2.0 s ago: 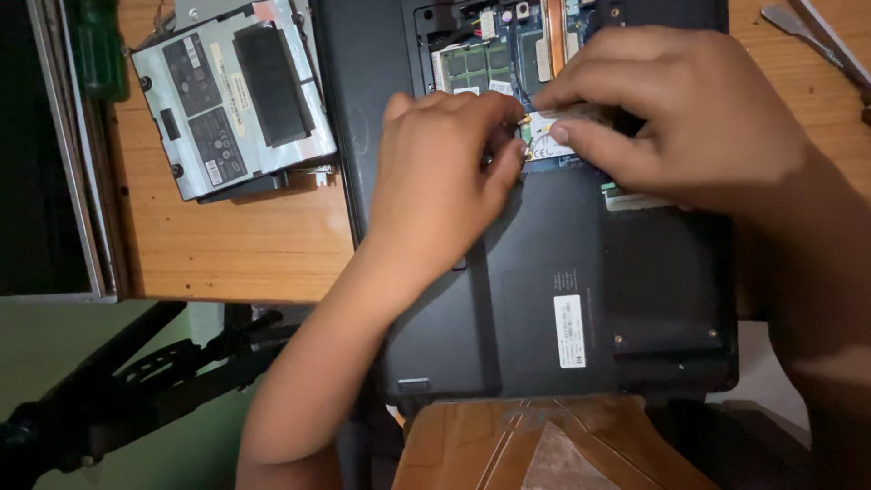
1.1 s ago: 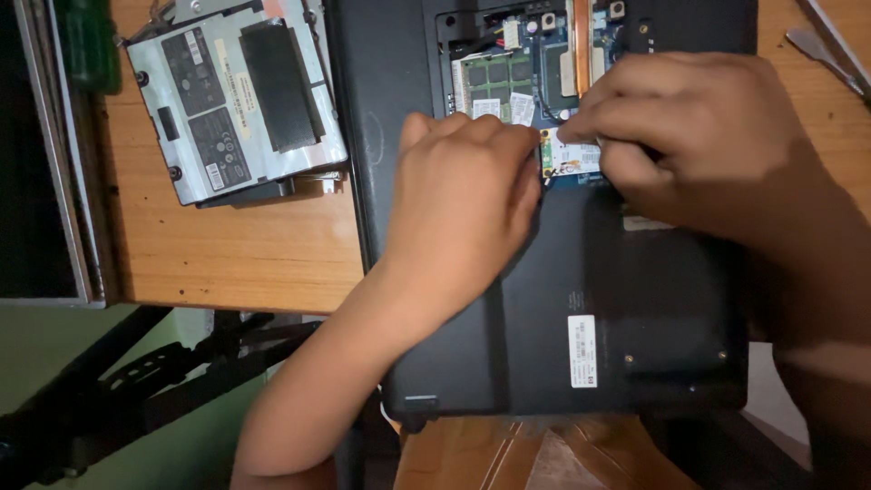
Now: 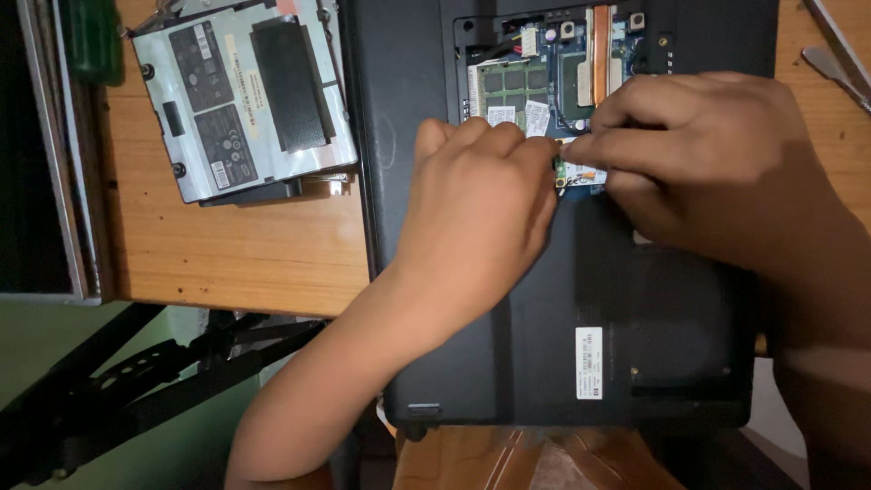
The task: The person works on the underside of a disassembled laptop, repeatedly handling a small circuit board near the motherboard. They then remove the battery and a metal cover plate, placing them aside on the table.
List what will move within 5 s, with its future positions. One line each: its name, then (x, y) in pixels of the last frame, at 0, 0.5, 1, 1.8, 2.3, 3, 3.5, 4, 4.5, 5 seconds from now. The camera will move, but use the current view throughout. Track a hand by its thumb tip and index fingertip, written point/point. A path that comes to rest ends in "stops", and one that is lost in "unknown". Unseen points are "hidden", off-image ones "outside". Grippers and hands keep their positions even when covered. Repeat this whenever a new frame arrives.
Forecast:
left hand: (547, 182)/(549, 160) (538, 183)/(531, 186) (540, 185)/(534, 185) (546, 175)/(530, 178) (545, 177)/(533, 177) (541, 185)/(529, 178) (535, 187)/(530, 188) (544, 198)/(536, 175) (544, 191)/(526, 188) (549, 182)/(531, 179)
right hand: (616, 151)/(580, 148) (606, 178)/(578, 154) (651, 155)/(595, 142) (630, 162)/(585, 155) (630, 167)/(585, 153) (615, 178)/(573, 161) (610, 202)/(564, 166) (616, 191)/(571, 157) (620, 183)/(583, 154) (587, 182)/(581, 157)

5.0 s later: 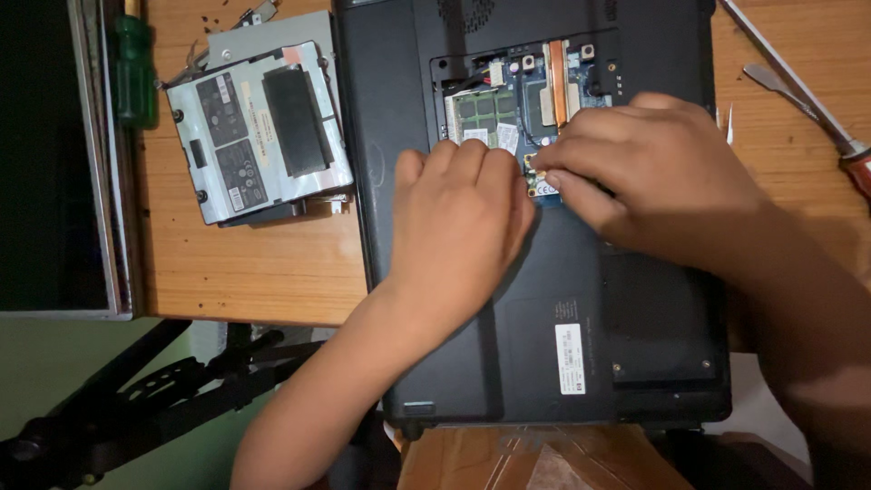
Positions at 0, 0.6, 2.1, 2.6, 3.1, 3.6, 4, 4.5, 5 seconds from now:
thin antenna wires with gold connectors: (531, 169) (527, 169) (533, 181) (532, 174) (529, 178) (526, 177) (529, 180) (536, 187) (532, 177)
right hand: (556, 184)/(549, 162) (555, 185)/(528, 160) (543, 183)/(537, 163) (548, 179)/(537, 154) (580, 137)/(571, 125) (582, 216)/(581, 210) (566, 227)/(580, 209) (556, 202)/(568, 180) (552, 204)/(540, 165)

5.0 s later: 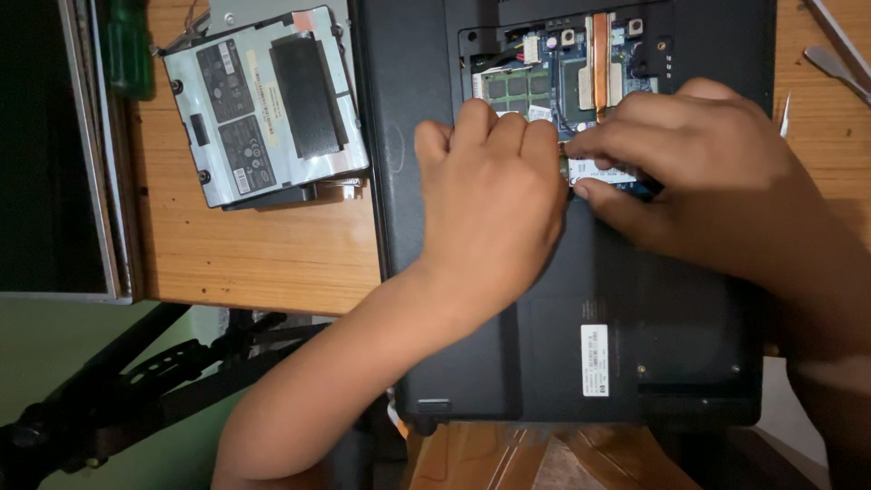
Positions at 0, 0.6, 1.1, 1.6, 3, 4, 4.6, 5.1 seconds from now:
left hand: (546, 184)/(541, 161) (553, 166)/(532, 168) (551, 170)/(532, 164) (560, 164)/(544, 157) (556, 169)/(545, 168) (554, 172)/(543, 172) (560, 186)/(559, 160) (560, 184)/(552, 171)
right hand: (586, 197)/(576, 152) (587, 194)/(578, 165) (594, 193)/(585, 154) (578, 164)/(579, 144) (596, 165)/(586, 143) (597, 201)/(586, 171) (600, 201)/(576, 160) (591, 203)/(577, 161)

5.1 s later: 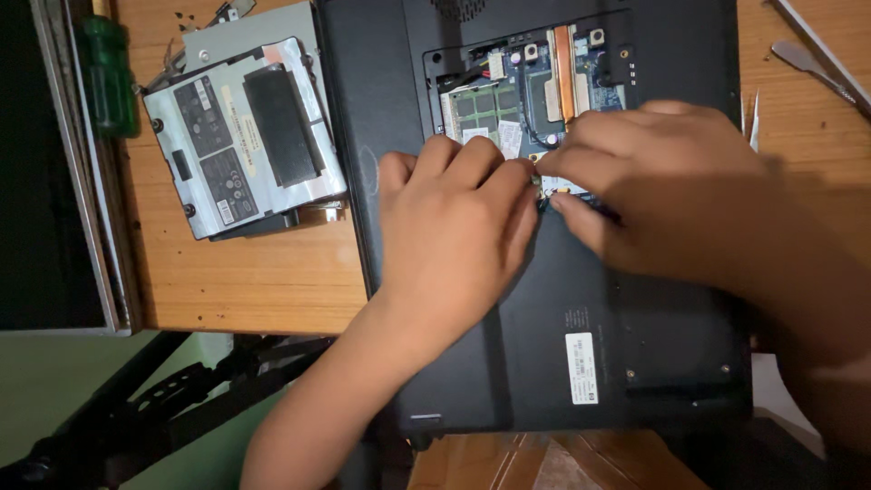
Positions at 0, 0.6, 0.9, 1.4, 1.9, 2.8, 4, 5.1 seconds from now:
left hand: (531, 194)/(522, 182) (526, 199)/(519, 162) (518, 193)/(517, 165) (518, 188)/(514, 170) (519, 193)/(513, 190) (532, 203)/(522, 203) stops
right hand: (565, 210)/(548, 170) (578, 209)/(549, 179) (599, 219)/(549, 173) (582, 212)/(541, 168) (583, 204)/(567, 176) (564, 194)/(571, 168) (573, 184)/(570, 162) (583, 159)/(570, 144)

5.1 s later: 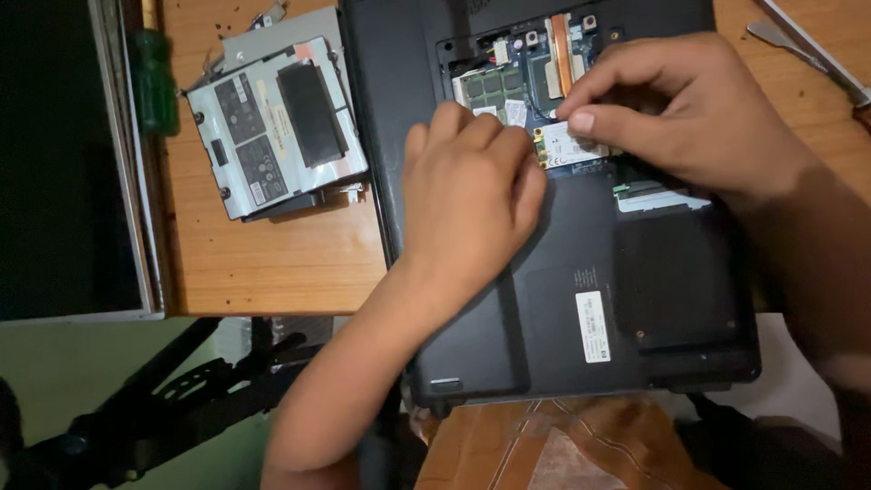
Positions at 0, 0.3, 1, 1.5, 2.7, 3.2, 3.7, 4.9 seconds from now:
left hand: (534, 163)/(523, 159) (534, 165)/(522, 161) (528, 163)/(514, 163) (531, 167)/(515, 169) (508, 183)/(524, 157) (531, 173)/(512, 175) stops
right hand: (577, 123)/(566, 113) (572, 135)/(560, 124) (562, 152)/(551, 138) (560, 150)/(552, 133) (585, 202)/(552, 169) (593, 192)/(551, 167) (580, 176)/(561, 156) (583, 190)/(551, 169)

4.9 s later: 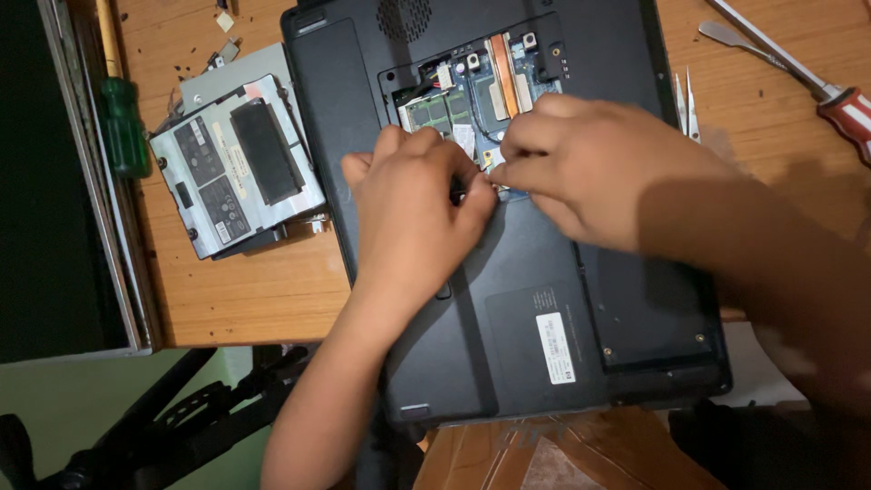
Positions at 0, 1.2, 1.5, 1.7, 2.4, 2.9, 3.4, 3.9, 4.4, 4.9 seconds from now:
left hand: (484, 185)/(467, 186) (486, 211)/(470, 211) (483, 213)/(467, 213) (487, 208)/(470, 203) (479, 210)/(478, 176) (479, 196)/(477, 191) (478, 196)/(472, 200) (487, 187)/(476, 183) (489, 185)/(474, 190) (486, 180)/(474, 190)
right hand: (543, 200)/(508, 182) (539, 200)/(511, 177) (540, 197)/(515, 177) (534, 194)/(512, 173) (513, 187)/(499, 166) (507, 197)/(505, 181) (516, 166)/(499, 160) (514, 174)/(495, 161) (517, 173)/(502, 159) (528, 180)/(513, 172)

